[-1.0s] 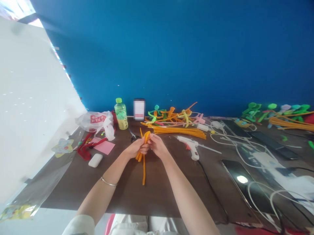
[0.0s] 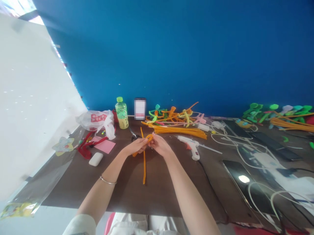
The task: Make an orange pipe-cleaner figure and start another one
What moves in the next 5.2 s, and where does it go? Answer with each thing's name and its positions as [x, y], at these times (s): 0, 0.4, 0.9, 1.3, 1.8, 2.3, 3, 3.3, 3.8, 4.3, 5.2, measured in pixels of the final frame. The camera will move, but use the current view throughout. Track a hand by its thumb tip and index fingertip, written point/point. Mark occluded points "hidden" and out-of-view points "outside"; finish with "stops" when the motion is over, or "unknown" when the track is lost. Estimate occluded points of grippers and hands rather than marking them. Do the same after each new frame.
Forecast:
left hand: [148, 139]/[148, 145] [144, 137]/[144, 137] [146, 141]/[147, 138] [145, 140]/[146, 135] [144, 140]/[146, 133] [147, 142]/[145, 131] [146, 140]/[147, 133] [146, 139]/[147, 136] [147, 140]/[147, 144] [146, 136]/[147, 141] [147, 136]/[148, 141]

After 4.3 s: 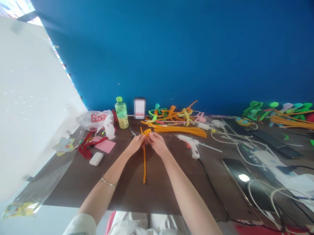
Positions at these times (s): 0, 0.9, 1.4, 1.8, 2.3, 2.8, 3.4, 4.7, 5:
folded orange pipe-cleaner bundle: [146, 135] [146, 136] [146, 136] [146, 133] [146, 133] [146, 135] [135, 136] [137, 133] [139, 133]
single orange pipe cleaner: [145, 155] [145, 155] [145, 155] [145, 155] [145, 155] [145, 155] [144, 155] [148, 135] [151, 140]
left hand: [146, 135]/[147, 140] [146, 135]/[147, 140] [147, 134]/[147, 141] [145, 134]/[145, 141] [144, 137]/[146, 130] [146, 137]/[149, 133] [134, 130]/[137, 128] [136, 130]/[138, 135] [137, 131]/[139, 136]
right hand: [150, 134]/[149, 136] [149, 135]/[150, 137] [150, 134]/[150, 137] [149, 134]/[150, 134] [150, 133]/[152, 134] [151, 134]/[152, 130] [142, 141]/[144, 143] [149, 135]/[146, 133] [144, 137]/[144, 132]

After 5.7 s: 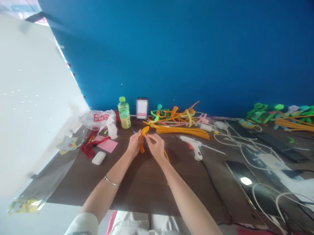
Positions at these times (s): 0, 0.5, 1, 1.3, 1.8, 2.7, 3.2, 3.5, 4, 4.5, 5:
single orange pipe cleaner: [164, 151] [164, 151] hidden hidden hidden [170, 181] [170, 182] [171, 181] [171, 180] [164, 166] [162, 165]
left hand: [141, 130]/[141, 136] [141, 130]/[142, 136] [142, 132]/[143, 135] [143, 133]/[144, 135] [143, 133]/[143, 134] [144, 132]/[143, 139] [145, 132]/[144, 138] [144, 132]/[144, 138] [145, 134]/[143, 139] [148, 134]/[149, 138] [148, 136]/[148, 137]

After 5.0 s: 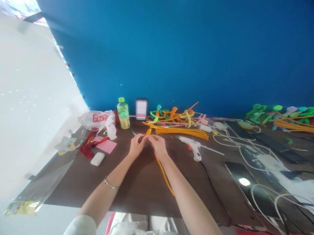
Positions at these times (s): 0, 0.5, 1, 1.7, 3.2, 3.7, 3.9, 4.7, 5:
folded orange pipe-cleaner bundle: [147, 135] [145, 138] [145, 141] [143, 141] [144, 137] [146, 138] [146, 138] [144, 136] [143, 140]
single orange pipe cleaner: [161, 166] [160, 166] [160, 165] [162, 167] [173, 155] [175, 156] [172, 153] [171, 154] [173, 155]

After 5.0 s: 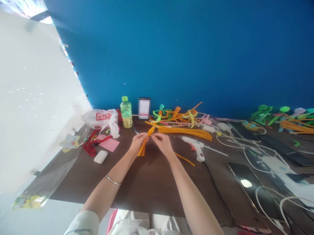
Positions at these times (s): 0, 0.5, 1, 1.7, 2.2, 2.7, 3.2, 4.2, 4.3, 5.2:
single orange pipe cleaner: [177, 155] [175, 152] [175, 151] [175, 155] [175, 155] [176, 154] [173, 154] [160, 158] [160, 158] [160, 153]
left hand: [148, 134]/[148, 135] [148, 134]/[149, 135] [150, 136]/[150, 135] [151, 138]/[151, 137] [151, 138]/[151, 137] [150, 139]/[151, 138] [150, 138]/[150, 138] [149, 140]/[149, 142] [149, 140]/[149, 141] [151, 138]/[150, 137]
right hand: [152, 136]/[151, 137] [152, 137]/[150, 138] [154, 134]/[153, 135] [155, 133]/[156, 139] [155, 132]/[157, 140] [156, 132]/[157, 140] [157, 131]/[155, 139] [155, 134]/[153, 141] [155, 134]/[153, 141] [157, 132]/[157, 136]

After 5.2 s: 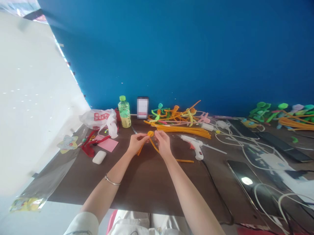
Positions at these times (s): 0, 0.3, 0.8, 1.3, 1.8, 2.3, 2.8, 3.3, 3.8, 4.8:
single orange pipe cleaner: [159, 152] [171, 152] [171, 151] [169, 146] [170, 145] [170, 143] [174, 140] [169, 144] [170, 148] [172, 146]
left hand: [149, 137]/[149, 136] [149, 138]/[149, 136] [149, 139]/[150, 137] [146, 135]/[146, 133] [145, 133]/[146, 133] [144, 136]/[145, 138] [149, 142]/[150, 143] [143, 134]/[143, 134] [143, 132]/[143, 133] [145, 138]/[144, 140]
right hand: [155, 132]/[155, 136] [154, 131]/[154, 140] [155, 132]/[152, 139] [149, 135]/[148, 136] [150, 136]/[149, 136] [151, 136]/[149, 136] [154, 137]/[153, 138] [149, 138]/[147, 138] [151, 135]/[148, 135] [150, 138]/[149, 138]

